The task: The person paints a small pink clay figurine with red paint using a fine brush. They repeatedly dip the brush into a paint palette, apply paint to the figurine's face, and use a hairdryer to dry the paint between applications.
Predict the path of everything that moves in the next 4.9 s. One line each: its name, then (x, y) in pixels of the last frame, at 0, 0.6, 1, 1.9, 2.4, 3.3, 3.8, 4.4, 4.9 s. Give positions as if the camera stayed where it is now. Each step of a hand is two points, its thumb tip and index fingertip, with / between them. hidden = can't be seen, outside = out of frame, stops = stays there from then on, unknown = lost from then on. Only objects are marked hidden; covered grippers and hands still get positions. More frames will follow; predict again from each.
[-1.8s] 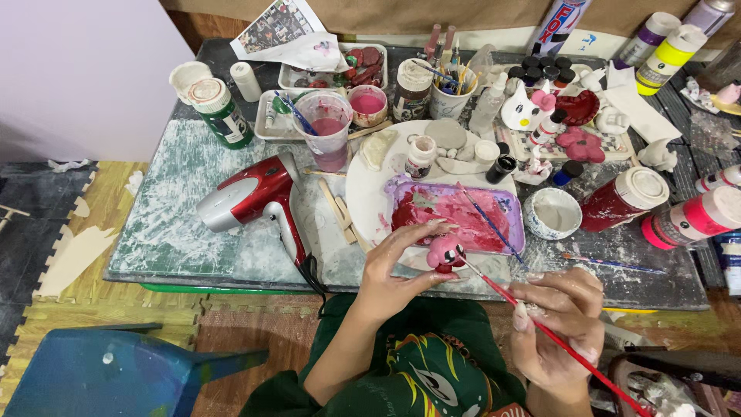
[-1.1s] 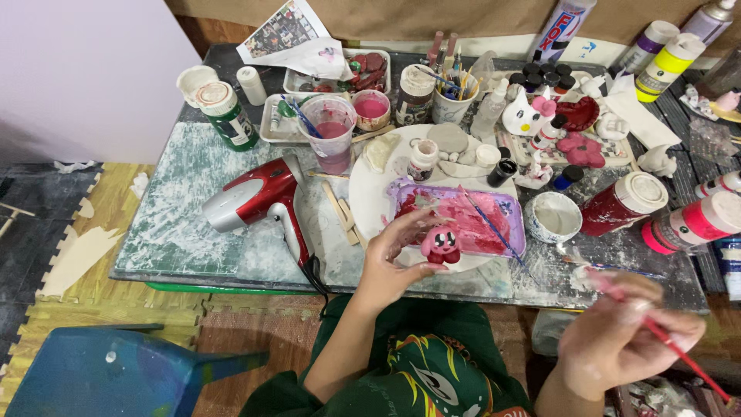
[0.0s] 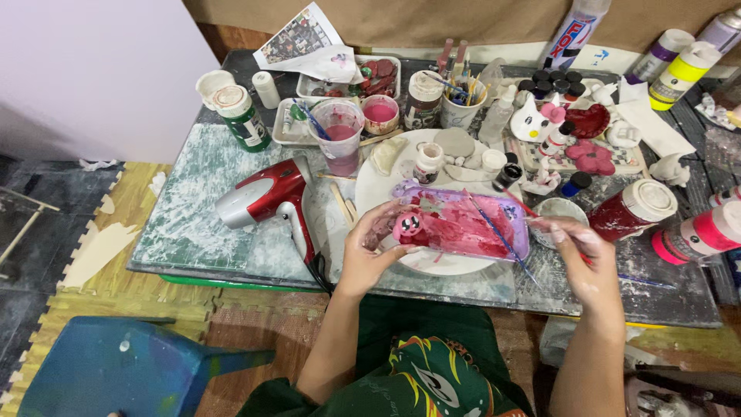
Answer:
small pink clay figurine: (409, 228) (240, 257) (139, 280) (304, 220) (353, 204) stops
red-handled fine paintbrush: (558, 235) (514, 202) stops
red and silver hairdryer: (269, 195) (269, 195) (282, 193) (549, 147) (471, 158) (418, 155) (407, 153) (399, 149) (395, 150)
left hand: (412, 250)/(396, 202) (330, 255)/(290, 218) (242, 278)/(191, 261) (362, 235)/(342, 199) (389, 225)/(372, 190) (355, 211)/(352, 180) (385, 214)/(364, 169) (384, 205)/(363, 163) (381, 206)/(360, 165)
right hand: (554, 231)/(545, 225) (473, 263)/(466, 253) (292, 252)/(302, 205) (508, 230)/(506, 196) (492, 211)/(521, 178) (455, 191)/(469, 141) (458, 200)/(458, 142) (453, 195)/(450, 138) (450, 195)/(445, 137)

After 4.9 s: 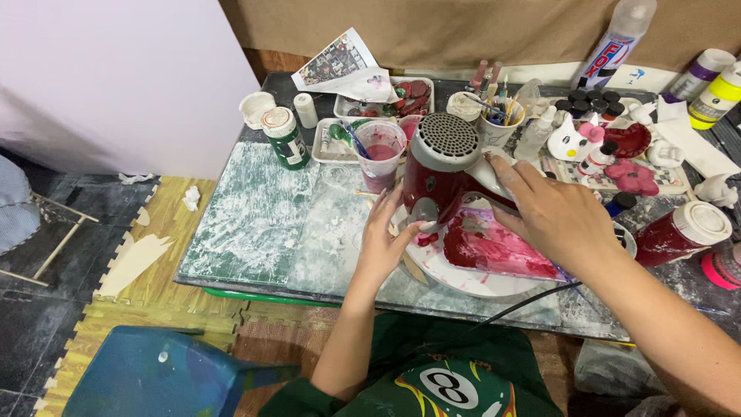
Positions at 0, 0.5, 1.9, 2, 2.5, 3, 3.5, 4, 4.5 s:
small pink clay figurine: (426, 239) (426, 239) (426, 239) (426, 239) (446, 240) (492, 239) (543, 247) (571, 258) (587, 253)
red and silver hairdryer: (441, 170) (441, 173) (295, 212) stops
left hand: (421, 225)/(401, 183) (421, 229)/(404, 187) (334, 233)/(333, 235) (335, 231)/(331, 238) (344, 238)/(314, 229) (367, 246)/(312, 218) (468, 269)/(467, 233) (481, 271)/(470, 238) (491, 268)/(488, 234)
right hand: (497, 217)/(496, 159) (500, 223)/(495, 162) (439, 276)/(456, 225) (436, 272)/(456, 223) (434, 264)/(455, 218) (447, 264)/(482, 216) (463, 266)/(513, 223) (472, 280)/(530, 239) (486, 269)/(522, 245)

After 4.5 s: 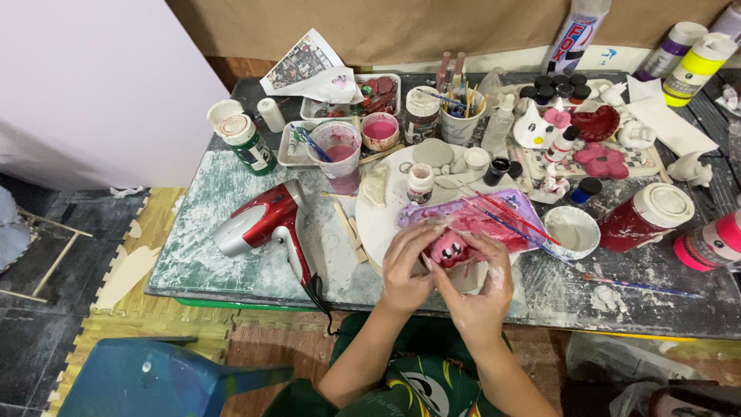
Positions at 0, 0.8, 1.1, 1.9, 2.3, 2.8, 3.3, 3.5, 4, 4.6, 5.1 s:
small pink clay figurine: (448, 249) (420, 228) (407, 227) (330, 213) (326, 211) (332, 216) (326, 215) (325, 215) (337, 218) (387, 224) (415, 233)
red-handled fine paintbrush: (516, 217) (509, 226) (539, 216) (343, 130) (332, 107) (356, 139) (338, 114) (352, 120) (382, 88) (713, 190) (590, 187)
left hand: (446, 262)/(436, 228) (424, 245)/(415, 207) (420, 244)/(406, 206) (378, 234)/(357, 198) (379, 234)/(360, 196) (377, 235)/(357, 198) (375, 234)/(356, 199) (375, 233)/(354, 198) (376, 234)/(354, 200) (398, 241)/(379, 204) (416, 247)/(400, 211)
right hand: (435, 264)/(465, 237) (526, 252)/(537, 239) (554, 238)/(560, 233) (347, 119)/(351, 112) (343, 101)/(352, 88) (359, 131)/(361, 119) (343, 112)/(361, 94) (346, 118)/(362, 103) (375, 97)/(381, 83) (687, 175)/(697, 188) (588, 183)/(602, 176)

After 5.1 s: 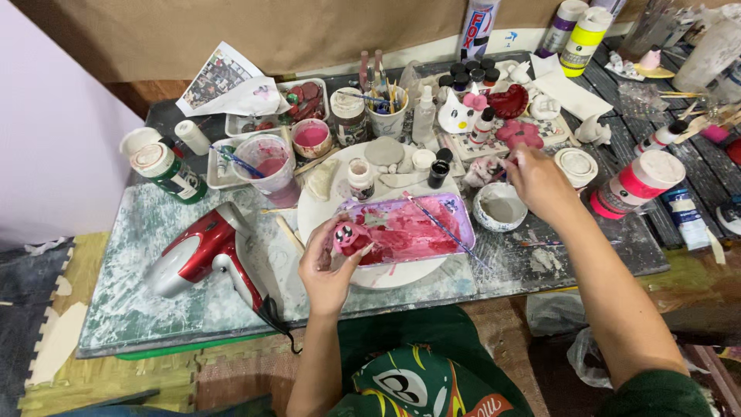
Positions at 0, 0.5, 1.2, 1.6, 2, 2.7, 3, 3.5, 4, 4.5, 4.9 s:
small pink clay figurine: (350, 239) (368, 240) (380, 217) (386, 181) (383, 174) (375, 167) (373, 166) (373, 172) (372, 172) (380, 181) (386, 190)
red-handled fine paintbrush: (509, 166) (567, 178) (517, 156) (493, 147) (502, 142) (535, 112) (530, 106) (492, 138) (530, 122) (491, 166) (488, 188)
left hand: (363, 250)/(340, 218) (380, 254)/(361, 216) (380, 234)/(374, 193) (383, 202)/(381, 158) (378, 197)/(381, 150) (376, 189)/(375, 142) (375, 190)/(373, 143) (372, 196)/(370, 149) (371, 195)/(370, 149) (376, 204)/(379, 158) (382, 211)/(385, 169)
right hand: (507, 163)/(517, 155) (581, 177)/(598, 187) (498, 157)/(504, 156) (473, 151)/(477, 147) (482, 144)/(486, 140) (523, 107)/(512, 114) (507, 109)/(508, 126) (468, 141)/(472, 146) (506, 117)/(503, 131) (471, 165)/(475, 161) (452, 191)/(455, 178)

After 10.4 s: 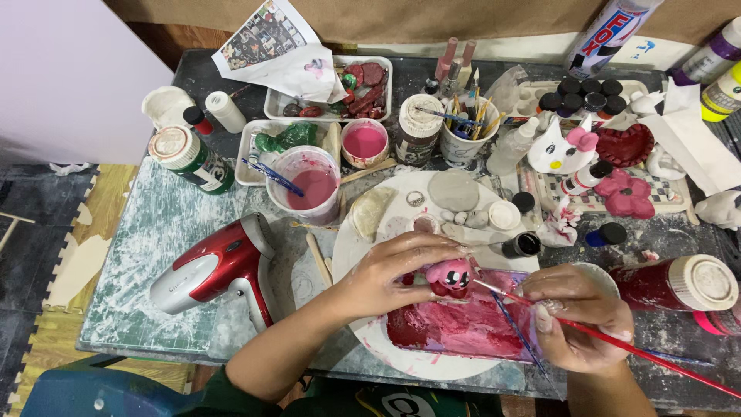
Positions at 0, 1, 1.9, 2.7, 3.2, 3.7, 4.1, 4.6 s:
small pink clay figurine: (449, 277) (448, 276) (448, 268) (449, 267) (449, 267) (448, 268) (448, 266) (432, 248)
red-handled fine paintbrush: (602, 337) (600, 341) (567, 348) (553, 345) (555, 345) (555, 343) (555, 342) (657, 298)
left hand: (437, 298)/(458, 252) (436, 297)/(456, 251) (437, 294)/(453, 246) (439, 290)/(456, 247) (439, 290)/(455, 247) (439, 288)/(455, 245) (437, 289)/(455, 246) (423, 267)/(428, 225)
right hand: (538, 309)/(552, 302) (537, 313)/(551, 306) (521, 323)/(535, 318) (502, 320)/(520, 316) (502, 319)/(527, 314) (510, 312)/(526, 311) (509, 313)/(524, 312) (619, 271)/(643, 275)

